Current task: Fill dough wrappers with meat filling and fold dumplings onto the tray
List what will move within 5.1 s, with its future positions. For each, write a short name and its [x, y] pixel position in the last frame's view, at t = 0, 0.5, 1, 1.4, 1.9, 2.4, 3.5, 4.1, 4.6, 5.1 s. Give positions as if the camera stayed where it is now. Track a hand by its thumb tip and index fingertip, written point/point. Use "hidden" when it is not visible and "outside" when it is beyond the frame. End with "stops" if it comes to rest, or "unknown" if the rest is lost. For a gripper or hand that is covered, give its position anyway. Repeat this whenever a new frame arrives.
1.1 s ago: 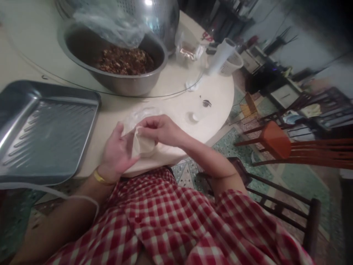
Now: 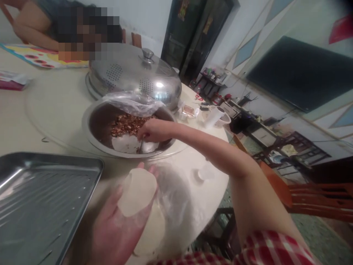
metal spoon: hidden hidden hidden hidden [129, 112] [133, 113] [123, 113] [123, 113] [120, 119] [120, 112]
left hand: [125, 183]/[138, 163] [118, 188]/[138, 169] [122, 187]/[139, 169] [123, 187]/[140, 170] [124, 186]/[140, 169] [118, 186]/[134, 166] [126, 187]/[138, 169] [126, 187]/[138, 171] [126, 187]/[139, 171] [122, 184]/[137, 169]
right hand: [147, 139]/[140, 145] [142, 115]/[143, 122] [119, 116]/[122, 122] [120, 113]/[122, 122] [123, 114]/[120, 119] [145, 104]/[141, 107] [118, 106]/[121, 111] [122, 109]/[120, 114] [117, 117]/[118, 123] [129, 103]/[128, 105]

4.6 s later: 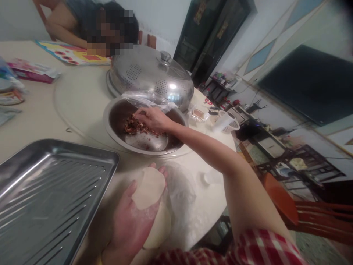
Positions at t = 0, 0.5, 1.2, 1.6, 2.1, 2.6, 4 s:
round dough wrapper: [148, 188] [147, 185] [148, 184] [148, 181] [147, 180] [147, 180] [153, 181]
metal spoon: [137, 116] [138, 110] [173, 176] [171, 185] [169, 188] [170, 188] [159, 112]
spoonful of meat filling: hidden [121, 115] [149, 184] [150, 181] [150, 181] [150, 182] [154, 178]
left hand: [140, 181]/[152, 167] [137, 178]/[150, 165] [131, 172]/[153, 161] [132, 171]/[151, 161] [133, 173]/[152, 162] [132, 173]/[152, 162] [138, 172]/[156, 164]
right hand: [135, 115]/[135, 121] [147, 102]/[146, 104] [195, 175]/[187, 173] [190, 200]/[178, 205] [186, 211]/[176, 212] [189, 204]/[180, 206] [198, 113]/[188, 109]

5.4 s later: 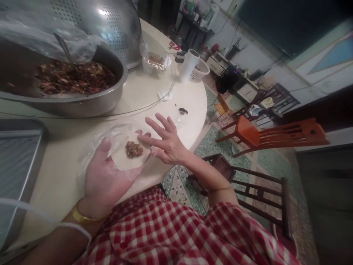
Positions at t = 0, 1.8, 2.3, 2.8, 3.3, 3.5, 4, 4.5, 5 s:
round dough wrapper: [131, 151] [110, 145] [111, 147] [116, 148] [115, 149] [115, 151] [119, 151] [124, 150] [124, 149]
spoonful of meat filling: [134, 149] [118, 143] [114, 143] [118, 145] [117, 145] [118, 147] [122, 148] [125, 147] [125, 146]
left hand: [110, 139]/[128, 126] [85, 136]/[120, 124] [76, 137]/[113, 123] [74, 137]/[113, 122] [80, 136]/[115, 125] [79, 136]/[116, 126] [83, 136]/[119, 127] [87, 135]/[122, 128] [87, 136]/[122, 127]
right hand: [142, 154]/[136, 140] [115, 189]/[100, 157] [114, 195]/[106, 165] [137, 162]/[120, 165] [147, 163]/[127, 161] [150, 158]/[128, 157] [152, 151]/[133, 148] [173, 119]/[173, 122] [142, 158]/[136, 141]

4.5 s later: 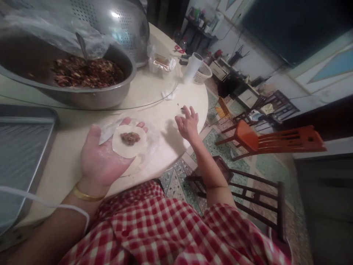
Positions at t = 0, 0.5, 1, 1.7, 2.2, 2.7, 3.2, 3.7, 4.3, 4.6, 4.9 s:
round dough wrapper: [129, 141] [129, 140] [126, 141] [132, 147] [134, 152] [136, 152] [132, 152] [133, 153] [133, 158] [138, 155] [136, 162]
spoonful of meat filling: [130, 138] [130, 138] [127, 138] [133, 143] [134, 153] hidden hidden hidden hidden hidden hidden
left hand: [97, 123]/[128, 120] [97, 125]/[129, 119] [94, 126]/[127, 120] [110, 127]/[136, 125] [137, 143]/[138, 136] [137, 146]/[134, 146] [134, 146]/[136, 141] [124, 137]/[137, 129] [125, 141]/[134, 129] [125, 152]/[134, 143] [127, 161]/[132, 161]
right hand: [175, 117]/[175, 120] [145, 150]/[140, 134] [130, 178]/[125, 157] [141, 159]/[135, 161] [133, 165]/[130, 163] [132, 158]/[131, 157] [133, 150]/[138, 149] [134, 150]/[137, 143] [131, 158]/[136, 151] [138, 160]/[145, 157] [134, 167]/[132, 154]

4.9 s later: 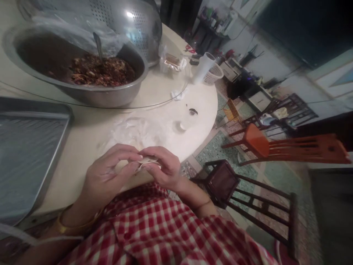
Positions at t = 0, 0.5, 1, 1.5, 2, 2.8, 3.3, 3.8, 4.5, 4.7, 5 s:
round dough wrapper: [145, 163] [141, 160] [137, 158] [136, 161] [138, 157] [135, 163] [132, 161] stops
left hand: [135, 161]/[140, 161] [134, 157]/[136, 156] [132, 158]/[133, 156] [132, 152]/[135, 154] [135, 157]/[135, 161] [131, 157]/[131, 161] [127, 157]/[131, 157] [123, 161]/[122, 162] [123, 160]/[126, 158] [124, 155]/[127, 153] [126, 161]/[128, 164]
right hand: [143, 168]/[141, 155] [143, 159]/[139, 156] [145, 154]/[140, 153] [141, 160]/[138, 156] [142, 153]/[141, 155] [131, 167]/[133, 160] [137, 160]/[139, 158] [139, 158]/[136, 152] stops

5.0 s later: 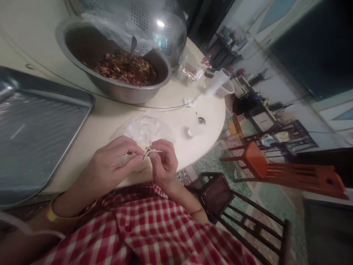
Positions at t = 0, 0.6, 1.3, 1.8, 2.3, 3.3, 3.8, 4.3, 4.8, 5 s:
round dough wrapper: [146, 156] [143, 160] [142, 157] [139, 155] [148, 147] [150, 149] [149, 151] [149, 155] [148, 153] [150, 152]
left hand: [140, 155]/[141, 159] [139, 156]/[139, 157] [138, 153]/[137, 155] [134, 152]/[140, 149] unknown
right hand: [152, 153]/[150, 151] [146, 162]/[144, 158] [147, 157]/[146, 149] [145, 153]/[144, 138] [159, 144]/[152, 127] [162, 149]/[158, 149] [160, 151]/[157, 146] [157, 151]/[154, 152] [162, 152]/[154, 151] [166, 151]/[161, 149]

